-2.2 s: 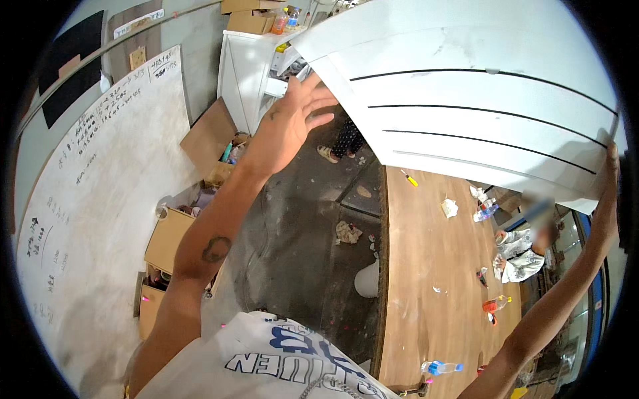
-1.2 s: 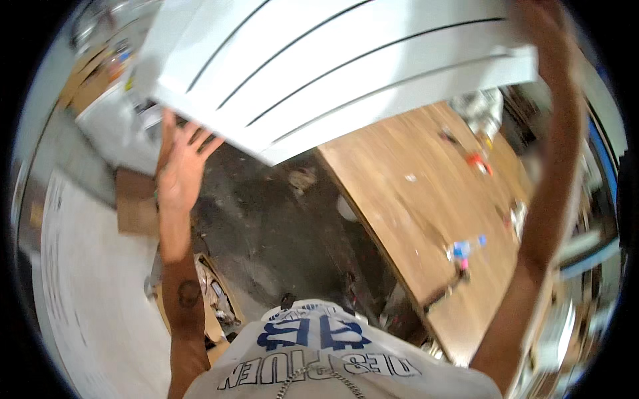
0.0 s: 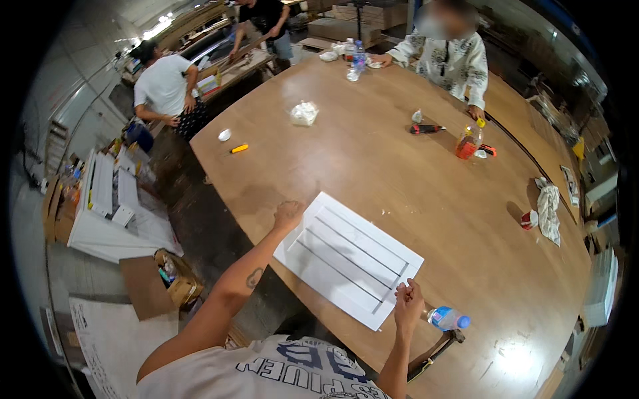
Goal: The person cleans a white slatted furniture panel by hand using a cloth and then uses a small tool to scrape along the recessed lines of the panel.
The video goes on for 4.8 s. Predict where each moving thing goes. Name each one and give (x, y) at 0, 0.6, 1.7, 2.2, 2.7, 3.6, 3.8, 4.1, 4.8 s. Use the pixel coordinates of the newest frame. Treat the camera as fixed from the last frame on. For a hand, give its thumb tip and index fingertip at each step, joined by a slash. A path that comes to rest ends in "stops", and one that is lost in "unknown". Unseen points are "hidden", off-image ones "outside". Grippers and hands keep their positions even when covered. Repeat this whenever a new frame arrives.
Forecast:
large white cloth: (548, 209) (548, 209) hidden (365, 379) (289, 360) (257, 341) (243, 337) (234, 323) (196, 277)
left hand: (305, 203)/(301, 207) (425, 247)/(424, 239) (450, 263)/(448, 243) outside (301, 355)/(324, 345) (254, 322)/(267, 309) (234, 324)/(250, 306) (224, 299)/(249, 286) (171, 231)/(190, 253)
right hand: (402, 284)/(407, 280) (523, 291)/(521, 295) unknown

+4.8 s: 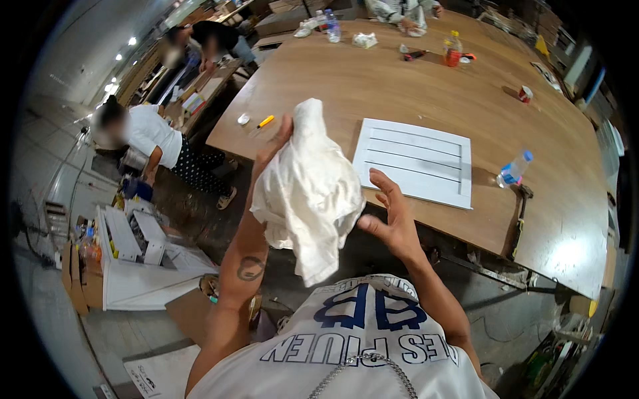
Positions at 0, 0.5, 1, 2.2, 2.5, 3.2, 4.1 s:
large white cloth: (310, 190) (356, 191) (424, 201) (464, 210) (460, 202) (413, 186) (430, 170)
left hand: (289, 116)/(320, 126) (304, 169)/(314, 169) (409, 224)/(406, 175) (364, 134)/(354, 126) (365, 135)/(356, 126) (369, 133)/(362, 123) (371, 133)/(363, 123)
right hand: (361, 221)/(374, 176) (437, 164)/(416, 154) (448, 184)/(431, 183) (469, 192)/(463, 177) (462, 200)/(458, 181) (411, 177)/(394, 164) (439, 139)/(425, 140)

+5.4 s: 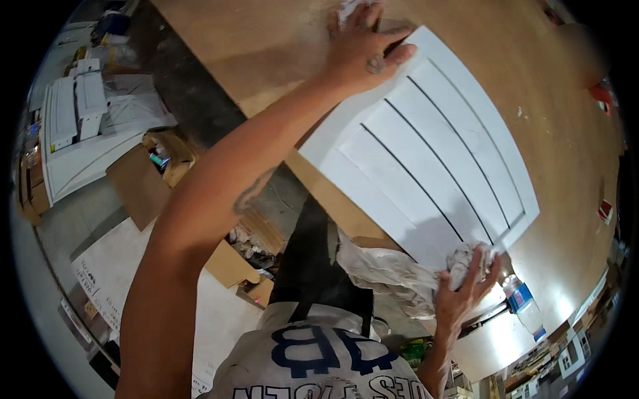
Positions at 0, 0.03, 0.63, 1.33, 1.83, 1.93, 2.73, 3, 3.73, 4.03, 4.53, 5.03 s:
white slatted furniture panel: (427, 155) (427, 155) (427, 155) (427, 155) (427, 155) (427, 155) (427, 155) (427, 155) (427, 155) (427, 155) (389, 149) (397, 154)
large white cloth: (414, 276) (409, 275) (428, 279) (414, 241) (424, 261) (422, 260) (392, 222) (393, 231) (390, 242) (425, 286) (434, 308) (464, 284)
left hand: (406, 47)/(402, 22) (407, 44)/(401, 23) (414, 37)/(401, 12) (416, 40)/(401, 14) (417, 38)/(412, 18) (420, 39)/(413, 15) (417, 40)/(415, 24) (423, 41)/(422, 24) (401, 36)/(403, 20) (402, 31)/(402, 18) (401, 3)/outside (422, 16)/(421, 5)
right hand: (453, 266)/(476, 248) (453, 267)/(475, 248) (490, 240)/(490, 218) (440, 155)/(429, 130) (478, 208)/(469, 180) (475, 200)/(466, 171) (429, 143)/(413, 117) (429, 138)/(416, 113) (454, 189)/(447, 170) (511, 301)/(525, 280) (504, 305)/(485, 275) (532, 263)/(551, 247)

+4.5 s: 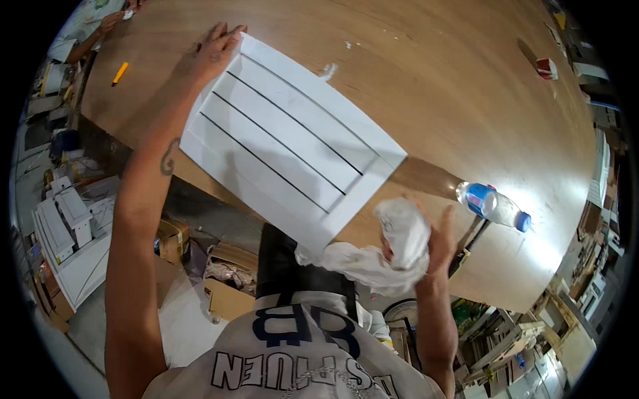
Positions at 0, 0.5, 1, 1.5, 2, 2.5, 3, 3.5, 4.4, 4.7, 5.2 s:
large white cloth: (389, 254) (366, 210) (366, 225) (343, 198) (338, 194) (355, 227) (400, 261) stops
clear bottle with blue cap and label: (492, 205) (492, 205) (492, 205) (492, 205) (492, 205) (492, 205) (501, 209) (334, 125) (476, 106) (486, 123) (474, 114)
left hand: (236, 36)/(244, 28) (253, 36)/(254, 26) (261, 39)/(263, 31) (259, 35)/(261, 25) (252, 36)/(251, 26) (252, 38)/(255, 27) (246, 38)/(251, 25) (253, 33)/(251, 25) (256, 34)/(256, 24) (260, 37)/(260, 26) (256, 42)/(257, 32)
right hand: (443, 215)/(407, 198) (401, 150)/(400, 121) (352, 160)/(344, 138) (317, 113)/(299, 95) (313, 109)/(294, 95) (356, 165)/(352, 149) (480, 197)/(508, 199) (371, 168)/(382, 127) (470, 110)/(495, 107) (463, 134)/(492, 130) (409, 231)/(445, 216)

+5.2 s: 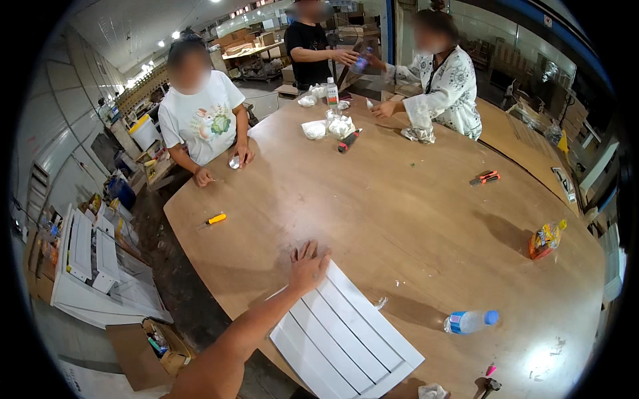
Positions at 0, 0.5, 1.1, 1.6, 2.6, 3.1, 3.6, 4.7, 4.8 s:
large white cloth: (431, 392) (428, 393) (375, 384) (370, 382) (362, 380) (361, 373) outside (402, 396) (402, 396)
left hand: (327, 259)/(328, 248) (329, 262)/(330, 252) (330, 256)/(330, 246) (331, 256)/(331, 246) (332, 256)/(329, 247) (328, 255)/(326, 245) (364, 340)/(357, 310) (353, 326)/(344, 310) (353, 326)/(342, 312)
right hand: outside/(449, 391) (429, 387)/(446, 369) (367, 340)/(374, 320) (370, 340)/(364, 324) (374, 339)/(361, 323) (362, 327)/(351, 313) (440, 380)/(449, 362) (485, 384)/(487, 379) (486, 371)/(488, 366)

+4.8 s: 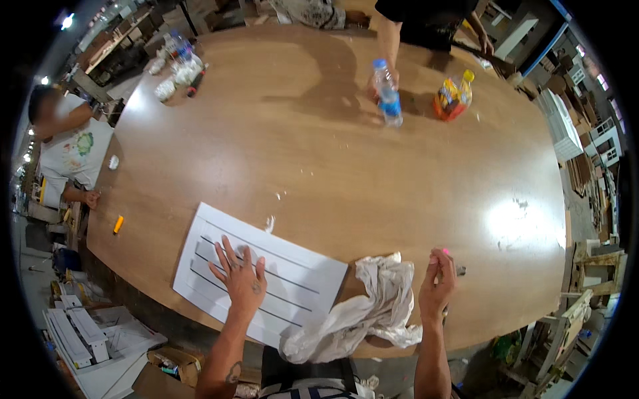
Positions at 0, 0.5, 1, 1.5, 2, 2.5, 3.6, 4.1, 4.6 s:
left hand: (259, 261)/(244, 251) (263, 260)/(250, 256) (265, 256)/(252, 250) (269, 254)/(252, 248) (267, 252)/(252, 250) (277, 241)/(266, 240) (259, 327)/(256, 332) (212, 281)/(217, 292) (252, 183)/(246, 190)
right hand: (433, 261)/(433, 253) (406, 215)/(407, 206) (392, 229)/(404, 216) (394, 229)/(405, 217) (393, 229)/(404, 217) (391, 229)/(402, 217) (395, 223)/(405, 211) (387, 214)/(401, 207) (377, 213)/(398, 205)

